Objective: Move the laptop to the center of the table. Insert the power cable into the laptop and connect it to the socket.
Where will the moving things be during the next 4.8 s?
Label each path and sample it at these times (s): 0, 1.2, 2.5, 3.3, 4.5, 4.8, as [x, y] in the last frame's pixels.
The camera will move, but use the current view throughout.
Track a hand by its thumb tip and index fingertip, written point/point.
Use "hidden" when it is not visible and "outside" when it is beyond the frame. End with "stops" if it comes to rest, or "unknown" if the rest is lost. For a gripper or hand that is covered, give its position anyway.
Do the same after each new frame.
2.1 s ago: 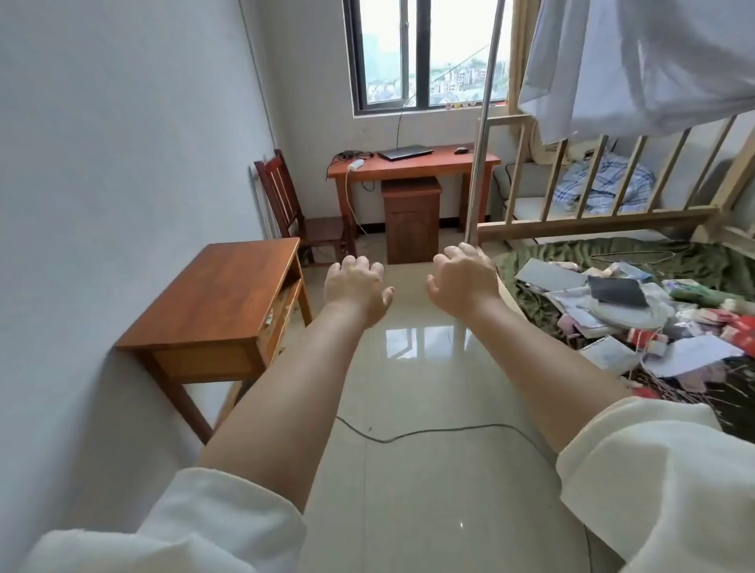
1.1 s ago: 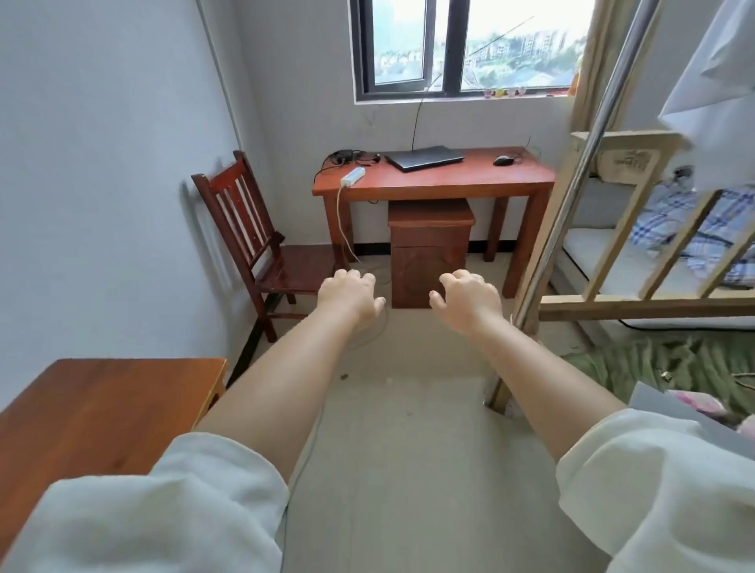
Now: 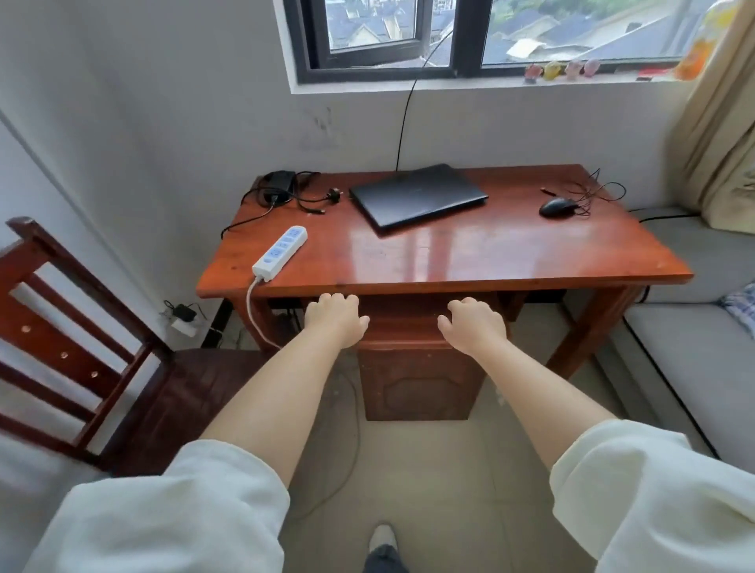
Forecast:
black Dell laptop: [418, 195] [418, 191] [425, 214] [439, 223] stops
left hand: [365, 314]/[347, 303] [397, 209]/[373, 209] [394, 220]/[372, 217] [407, 227]/[386, 224] [303, 201]/[303, 197] [294, 200]/[297, 199]
right hand: [443, 313]/[453, 313] [459, 191]/[475, 191] [465, 209]/[487, 209] [484, 222]/[505, 223] [350, 201]/[348, 194] [334, 197]/[330, 197]

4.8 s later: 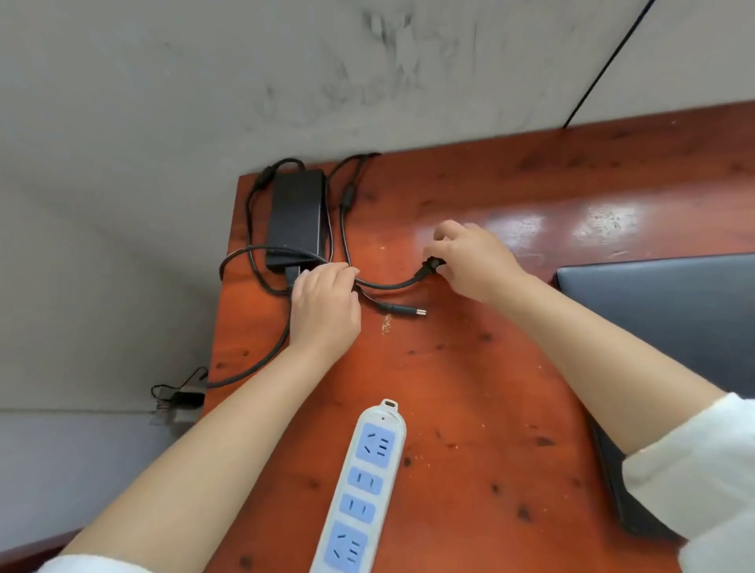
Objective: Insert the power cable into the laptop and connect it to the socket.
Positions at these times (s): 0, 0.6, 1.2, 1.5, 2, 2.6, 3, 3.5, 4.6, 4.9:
black charger cable with barrel connector: [395, 307] [397, 301] [521, 293] [526, 295] [513, 308] [518, 302] [526, 300] [532, 295] stops
black power cord with three-pin plug: [433, 263] [454, 351] stops
left hand: [346, 295]/[350, 276] [359, 316]/[361, 311] [506, 284]/[492, 292] [506, 299]/[486, 311] [490, 315]/[480, 317] [506, 299]/[498, 293] [510, 298]/[502, 294] [525, 289]/[510, 288] [501, 330]/[484, 294] [394, 406]/[367, 380]
right hand: [443, 262]/[428, 250] [581, 305]/[583, 297] [636, 302]/[648, 274] [635, 299]/[648, 277] [637, 301]/[647, 278] [641, 301]/[646, 275] [640, 301]/[648, 276] [636, 300]/[648, 279] [637, 299]/[648, 276] [476, 356]/[474, 332]

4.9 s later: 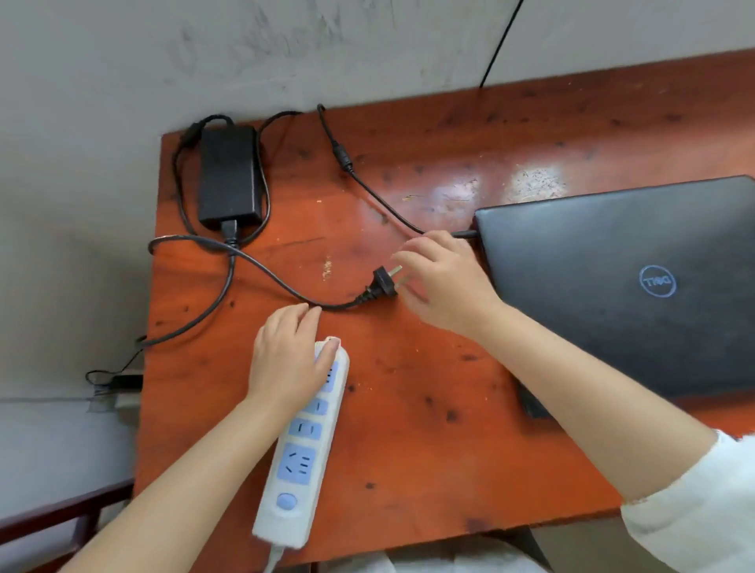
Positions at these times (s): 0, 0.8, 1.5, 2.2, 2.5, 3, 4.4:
black power cord with three-pin plug: [381, 284] [352, 369] [368, 350] [318, 366] [314, 361] [318, 368] [313, 374]
left hand: [335, 339]/[309, 323] [201, 482]/[175, 437] [204, 479]/[184, 442] [202, 466]/[171, 426] [178, 501]/[168, 423] [202, 464]/[164, 423] [193, 483]/[181, 432]
right hand: [404, 285]/[403, 267] [325, 379]/[314, 374] [344, 350]/[350, 353] [325, 352]/[307, 365] [327, 350]/[306, 361] [334, 356]/[314, 372] [319, 365]/[313, 362]

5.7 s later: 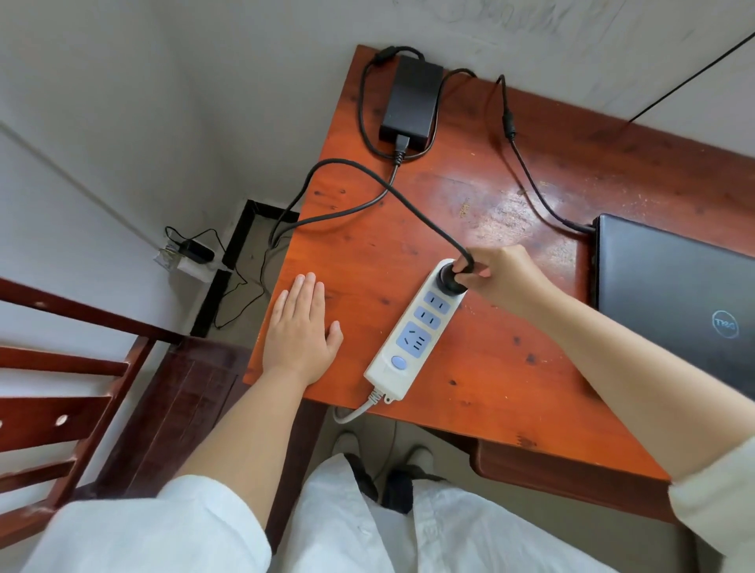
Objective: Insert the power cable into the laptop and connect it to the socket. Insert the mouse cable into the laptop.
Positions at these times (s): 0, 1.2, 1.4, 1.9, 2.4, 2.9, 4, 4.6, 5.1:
black power cord with three-pin plug: [452, 278] [444, 272] [427, 247] [433, 250] [433, 250] hidden hidden hidden hidden
white and blue power strip: [418, 330] [421, 325] [419, 307] [406, 276] stops
left hand: [334, 313]/[314, 277] [333, 315]/[314, 274] [333, 314]/[314, 273] [321, 329]/[316, 303] outside/[754, 325] outside outside outside outside
right hand: [464, 274]/[458, 269] [455, 256]/[455, 260] [432, 226]/[435, 230] [477, 263]/[476, 240] outside outside outside outside outside

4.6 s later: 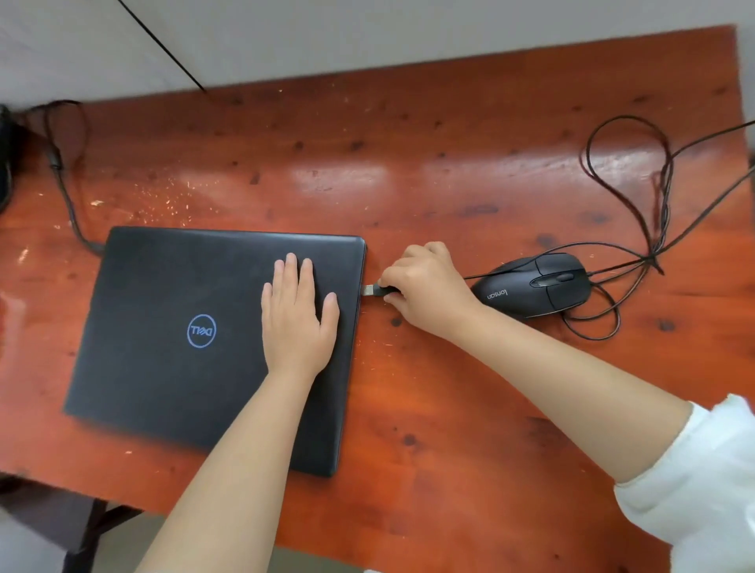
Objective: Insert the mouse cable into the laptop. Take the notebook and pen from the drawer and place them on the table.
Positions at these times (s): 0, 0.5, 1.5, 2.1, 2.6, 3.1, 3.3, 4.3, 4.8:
black wired mouse: [532, 286] [531, 288] [534, 286] [530, 288] [530, 288] [543, 286] [518, 296] [421, 394] [421, 394]
left hand: [332, 290]/[302, 258] [327, 292]/[300, 257] [324, 295]/[301, 258] [326, 292]/[302, 259] [325, 292]/[303, 258] [324, 293]/[302, 259] [323, 290]/[301, 261] [244, 417]/[251, 382] outside/[125, 567]
right hand: [390, 289]/[389, 282] [387, 313]/[388, 308] [380, 279]/[382, 279] [387, 309]/[389, 291] [379, 311]/[386, 297] [414, 316]/[420, 283] [516, 318]/[501, 255] [433, 438]/[360, 386] outside

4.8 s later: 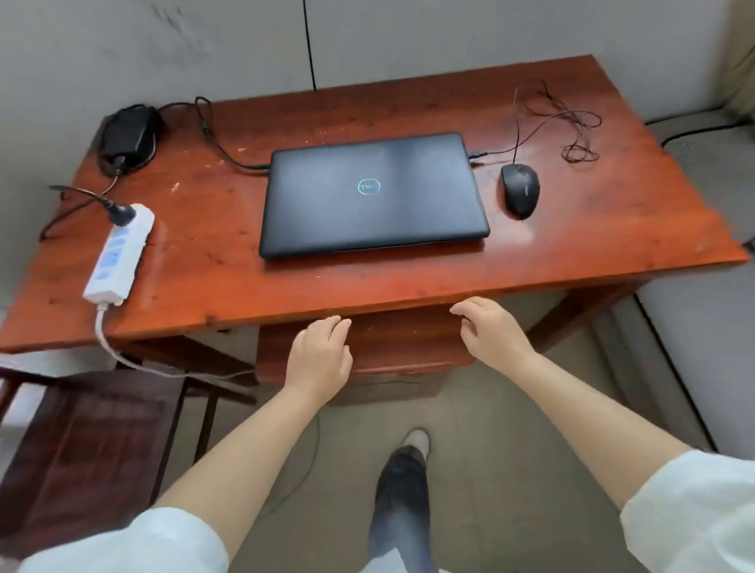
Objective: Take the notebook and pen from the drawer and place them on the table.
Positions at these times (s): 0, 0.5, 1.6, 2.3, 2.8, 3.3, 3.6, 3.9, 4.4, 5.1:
wooden drawer with red-brown front: [377, 378] [377, 378] [369, 378] [368, 417] [365, 439] [365, 427] stops
gray ring-bound notebook: hidden hidden hidden [372, 410] [372, 410] [372, 410] [372, 405] [374, 404] [365, 446] [359, 430]
black and clear pen: hidden hidden hidden hidden hidden [367, 431] [397, 406] [409, 393] [407, 430] [444, 430]
left hand: [343, 354]/[342, 346] [311, 408]/[293, 396] [318, 382]/[265, 375] [312, 427]/[298, 410] [320, 455]/[321, 441] [342, 426]/[326, 411] [356, 420]/[334, 400] [354, 433]/[329, 398] [307, 440]/[311, 420] [301, 426]/[302, 418]
right hand: [471, 326]/[453, 314] [440, 399]/[447, 382] [433, 373]/[454, 364] [439, 411]/[449, 406] [411, 462]/[419, 459] [381, 432]/[387, 422] [415, 420]/[412, 412] [412, 408]/[417, 402] [397, 449]/[412, 457] [440, 436]/[447, 449]

